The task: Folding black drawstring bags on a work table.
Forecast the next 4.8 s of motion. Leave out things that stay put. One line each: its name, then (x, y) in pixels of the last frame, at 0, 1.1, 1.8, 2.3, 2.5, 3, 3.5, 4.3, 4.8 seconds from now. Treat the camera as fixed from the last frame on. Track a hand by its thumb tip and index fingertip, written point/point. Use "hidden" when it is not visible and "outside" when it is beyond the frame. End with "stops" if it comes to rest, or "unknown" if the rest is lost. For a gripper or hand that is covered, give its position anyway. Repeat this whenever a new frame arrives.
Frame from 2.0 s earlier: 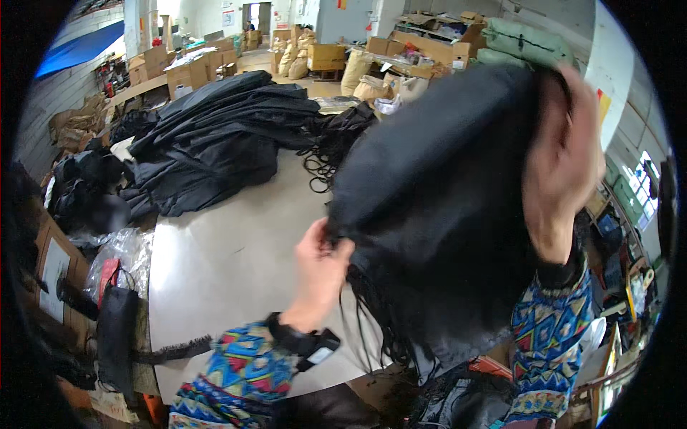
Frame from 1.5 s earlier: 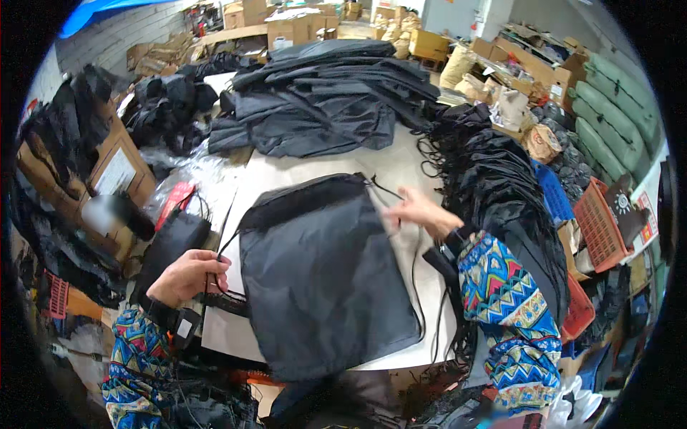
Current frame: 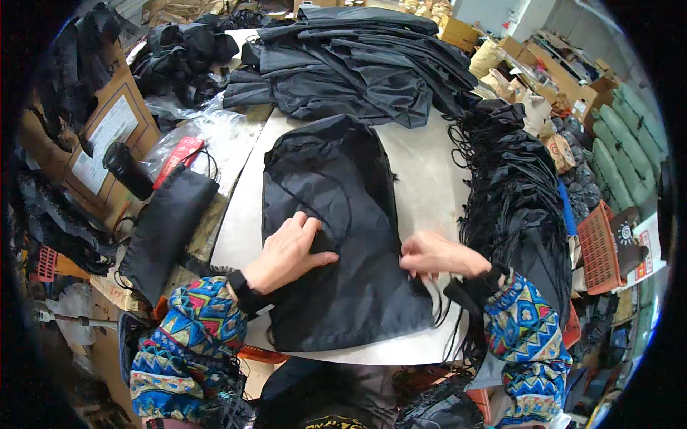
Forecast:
black drawstring bag: (341, 241) (334, 257) (339, 279) (331, 284) (335, 286) (331, 279) (325, 257) (341, 244) (276, 236)
left hand: (322, 251)/(318, 231) (304, 262)/(310, 244) (281, 183)/(277, 163) (327, 216)/(344, 198) (324, 236)/(354, 222) (306, 287)/(350, 273) (261, 253)/(270, 252) (321, 229)/(311, 217) (216, 234)/(211, 224)
right hand: (410, 261)/(414, 266) (401, 234)/(404, 240) (423, 214)/(413, 203) (366, 280)/(342, 259) (347, 267)/(325, 246) (402, 312)/(378, 308) (392, 239)/(385, 241) (435, 192)/(432, 202) (401, 197)/(368, 199)

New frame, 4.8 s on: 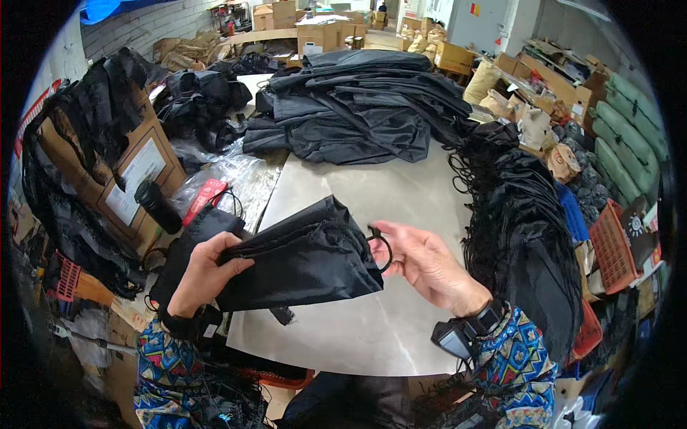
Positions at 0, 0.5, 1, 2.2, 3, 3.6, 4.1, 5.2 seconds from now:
black drawstring bag: (304, 261) (304, 285) (213, 245) (209, 249) (207, 253) (200, 260) (194, 251) (209, 243)
left hand: (252, 261)/(248, 252) (273, 281)/(269, 267) (204, 248)/(202, 245) (201, 239)/(194, 223) (208, 253)/(203, 232) (211, 276)/(200, 254) (226, 300)/(215, 265) (307, 293)/(316, 250)
right hand: (402, 224)/(378, 228) (378, 271)/(358, 258) (387, 223)/(367, 237) (418, 314)/(411, 310) (225, 286)/(214, 267) (218, 270)/(219, 238) (271, 235)/(269, 227) (503, 266)/(506, 272)

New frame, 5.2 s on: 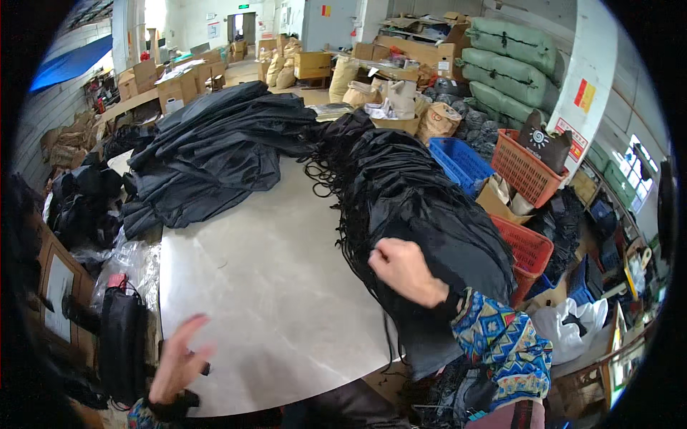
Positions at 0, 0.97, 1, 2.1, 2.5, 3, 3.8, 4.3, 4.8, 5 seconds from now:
black drawstring bag: (445, 268) (247, 348) (244, 351) (254, 309) (250, 306) (255, 302) (255, 327) (258, 327) (265, 314) (262, 313)
left hand: (212, 355)/(200, 316) (172, 423)/(184, 427) (186, 418)/(198, 420) (234, 317)/(221, 312) (246, 356)/(240, 350) (192, 279)/(190, 271) (251, 319)/(259, 298) (214, 310)/(243, 312) (216, 316)/(207, 314) (243, 317)/(231, 291)
right hand: (376, 252)/(384, 254) (275, 260)/(266, 253) (271, 262)/(261, 252) (282, 310)/(301, 293) (258, 304)/(273, 302) (294, 235)/(295, 227) (336, 297)/(317, 298) (314, 303)/(307, 298) (319, 282)/(319, 291) (323, 282)/(326, 289)

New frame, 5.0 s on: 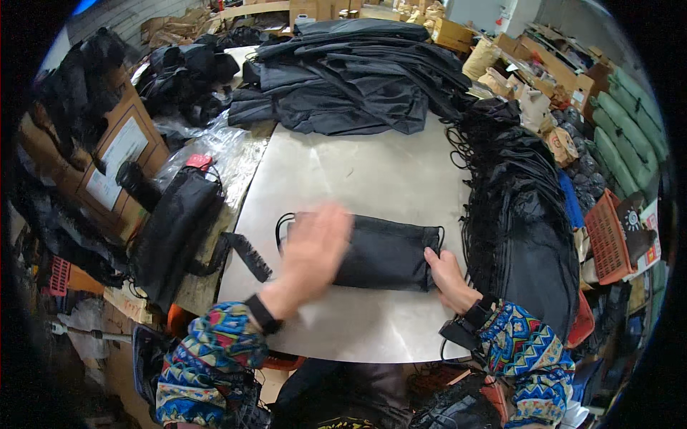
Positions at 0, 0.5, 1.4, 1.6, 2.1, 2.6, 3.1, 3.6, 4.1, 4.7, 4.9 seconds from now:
black drawstring bag: (363, 253) (359, 255) (182, 221) (183, 223) (175, 216) (167, 227) stops
black drawstring bag: (539, 260) (539, 260) (539, 260) (539, 260) (550, 293) (512, 282) (386, 290) (368, 271) (367, 267) (359, 265) (355, 282)
left hand: (344, 249)/(347, 217) (377, 258)/(372, 230) (160, 218)/(153, 205) (159, 224)/(158, 202) (149, 217)/(152, 199) (356, 216)/(340, 173) (251, 321)/(260, 325) (343, 288)/(353, 271) (331, 285)/(340, 261) (298, 208)/(293, 198) (277, 209)/(292, 210)
right hand: (427, 249)/(423, 257) (416, 271)/(400, 247) (431, 305)/(424, 281) (438, 308)/(435, 283) (505, 267)/(520, 258) (403, 297)/(416, 294) (360, 256)/(363, 219) (404, 226)/(425, 185) (413, 235)/(413, 238) (423, 215)/(426, 207) (427, 224)/(418, 219)

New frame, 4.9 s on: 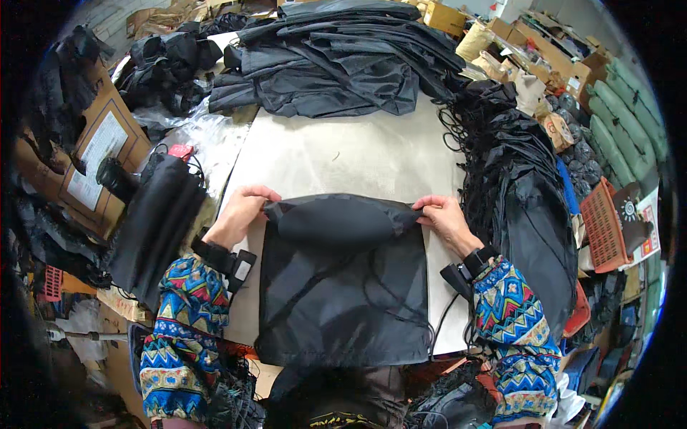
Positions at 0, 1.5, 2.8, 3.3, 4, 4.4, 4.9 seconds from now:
black drawstring bag: (343, 279) (356, 274) (354, 278) (149, 211) (136, 219) (132, 256) (132, 256)
left hand: (263, 198)/(278, 199) (289, 267)/(289, 261) (335, 261)/(329, 245) (125, 215)/(119, 206) (139, 198)/(131, 186) (195, 157)/(202, 137) (198, 150)/(237, 166)
right hand: (422, 211)/(413, 206) (425, 257)/(416, 262) (399, 286)/(407, 248) (406, 313)/(408, 278) (418, 316)/(413, 286) (299, 411)/(284, 387) (236, 412)/(233, 399)

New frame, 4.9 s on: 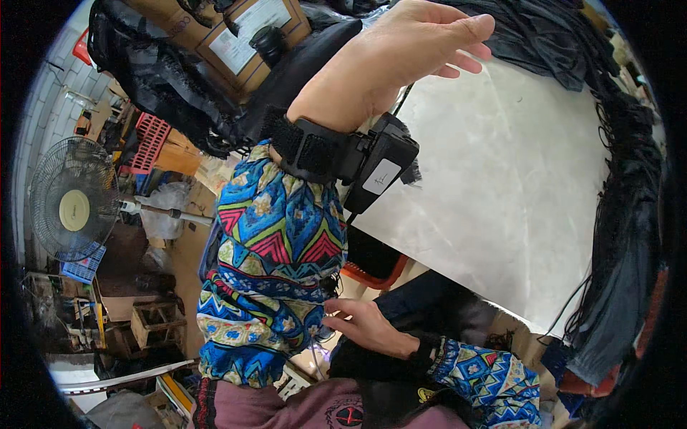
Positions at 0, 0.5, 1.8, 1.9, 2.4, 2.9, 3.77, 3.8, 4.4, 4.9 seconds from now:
black drawstring bag: (626, 273) (626, 273) (626, 273) (626, 273) (626, 273) (626, 273) (626, 273) (626, 273) (638, 294) (562, 251)
left hand: (494, 14)/(489, 52) outside/(471, 28) (312, 2)/(356, 6) (307, 1)/(351, 5) (314, 2)/(355, 5) (305, 7)/(346, 6) (527, 208)/(522, 209) (534, 225)/(527, 226) (619, 255)/(604, 251) (541, 147)/(526, 175)
right hand: (325, 322)/(326, 306) (320, 328)/(320, 318) (321, 351)/(314, 343) (314, 356)/(306, 346) (323, 351)/(312, 332) (323, 346)/(314, 338) (455, 364)/(462, 347) (462, 368)/(472, 353) (620, 295)/(620, 300) (483, 293)/(489, 282)

